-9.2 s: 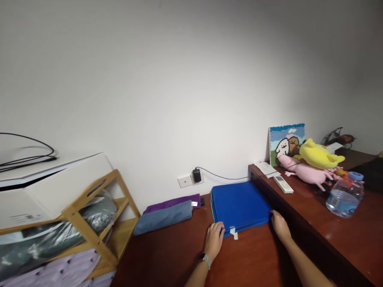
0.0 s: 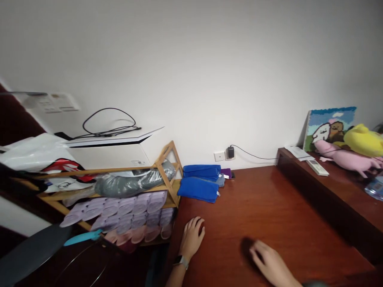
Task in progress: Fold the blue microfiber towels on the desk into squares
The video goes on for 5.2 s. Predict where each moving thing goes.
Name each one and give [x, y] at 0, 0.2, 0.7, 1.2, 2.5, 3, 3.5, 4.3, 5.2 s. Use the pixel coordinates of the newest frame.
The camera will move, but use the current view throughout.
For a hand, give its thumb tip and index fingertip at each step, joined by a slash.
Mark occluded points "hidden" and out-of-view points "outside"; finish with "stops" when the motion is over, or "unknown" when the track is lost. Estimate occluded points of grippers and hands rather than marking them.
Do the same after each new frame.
blue microfiber towel: [198, 189] [198, 190] [209, 216] [219, 248] [263, 278] [249, 219] [245, 227] [248, 245] [244, 242]
left hand: [201, 229]/[204, 222] [200, 230]/[204, 222] [202, 229]/[204, 221] [246, 251]/[245, 252] [144, 223]/[145, 218] [158, 186]/[160, 186] [178, 245]/[174, 247] [170, 282]/[173, 275] [195, 221]/[195, 210]

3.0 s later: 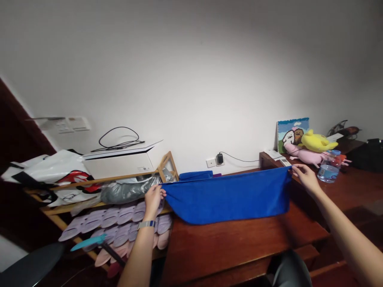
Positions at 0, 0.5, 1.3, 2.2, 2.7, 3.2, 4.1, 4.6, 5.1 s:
blue microfiber towel: [230, 199] [232, 212] [235, 228] [233, 224] stops
left hand: [162, 184]/[162, 184] [178, 234]/[174, 239] [171, 269]/[174, 266] [192, 219]/[191, 211] stops
right hand: [290, 165]/[292, 166] [292, 213]/[291, 212] [302, 236]/[301, 235] [223, 215]/[223, 207] [234, 205]/[235, 197] [266, 199]/[268, 193] [263, 199]/[265, 193] [270, 199]/[272, 194] [196, 220]/[195, 210]

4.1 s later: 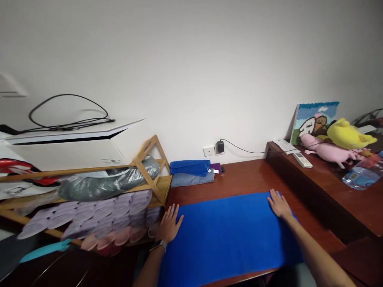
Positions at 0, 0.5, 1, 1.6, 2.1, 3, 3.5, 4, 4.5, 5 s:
left hand: [181, 216]/[178, 205] [180, 218]/[176, 207] [181, 219]/[179, 207] [180, 218]/[179, 206] [181, 218]/[178, 206] [180, 218]/[177, 205] [185, 243]/[184, 225] [186, 256]/[187, 237] [184, 254]/[185, 236] [180, 236]/[179, 222]
right hand: [267, 198]/[269, 191] [274, 199]/[276, 191] [188, 222]/[187, 208] [275, 201]/[277, 193] [251, 198]/[253, 189] [274, 200]/[277, 192] [221, 228]/[222, 212] [223, 240]/[225, 224] [291, 227]/[290, 215] [241, 212]/[241, 201]

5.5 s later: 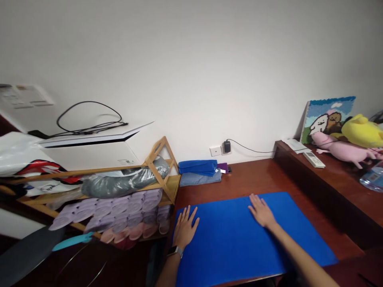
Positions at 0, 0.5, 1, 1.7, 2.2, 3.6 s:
left hand: [197, 219]/[196, 207] [198, 218]/[197, 207] [194, 216]/[193, 205] [195, 215]/[194, 204] [194, 215]/[193, 204] [190, 214]/[190, 204]
right hand: [250, 206]/[250, 196] [280, 200]/[282, 192] [216, 212]/[216, 199] [284, 202]/[287, 194] [284, 202]/[287, 194] [224, 213]/[223, 201]

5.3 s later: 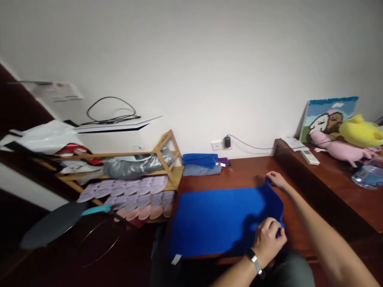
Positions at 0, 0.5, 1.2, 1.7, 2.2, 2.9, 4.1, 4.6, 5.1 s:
blue microfiber towel: [227, 221] [191, 232] [192, 232] [164, 229] [220, 258] [225, 175] [227, 197] [231, 219] [231, 214]
left hand: [280, 231]/[283, 230] [171, 247]/[174, 249] [160, 254]/[163, 247] [145, 223]/[146, 219] [176, 193]/[175, 189] [186, 153]/[184, 147] [179, 165]/[176, 156] [208, 178]/[205, 178] [204, 182]/[207, 183]
right hand: [268, 175]/[265, 177] [185, 191]/[183, 192] [184, 195]/[181, 195] [221, 178]/[225, 175] [268, 185]/[268, 183] [270, 153]/[267, 151] [290, 170]/[289, 167] [248, 176]/[250, 178] [247, 180]/[247, 179]

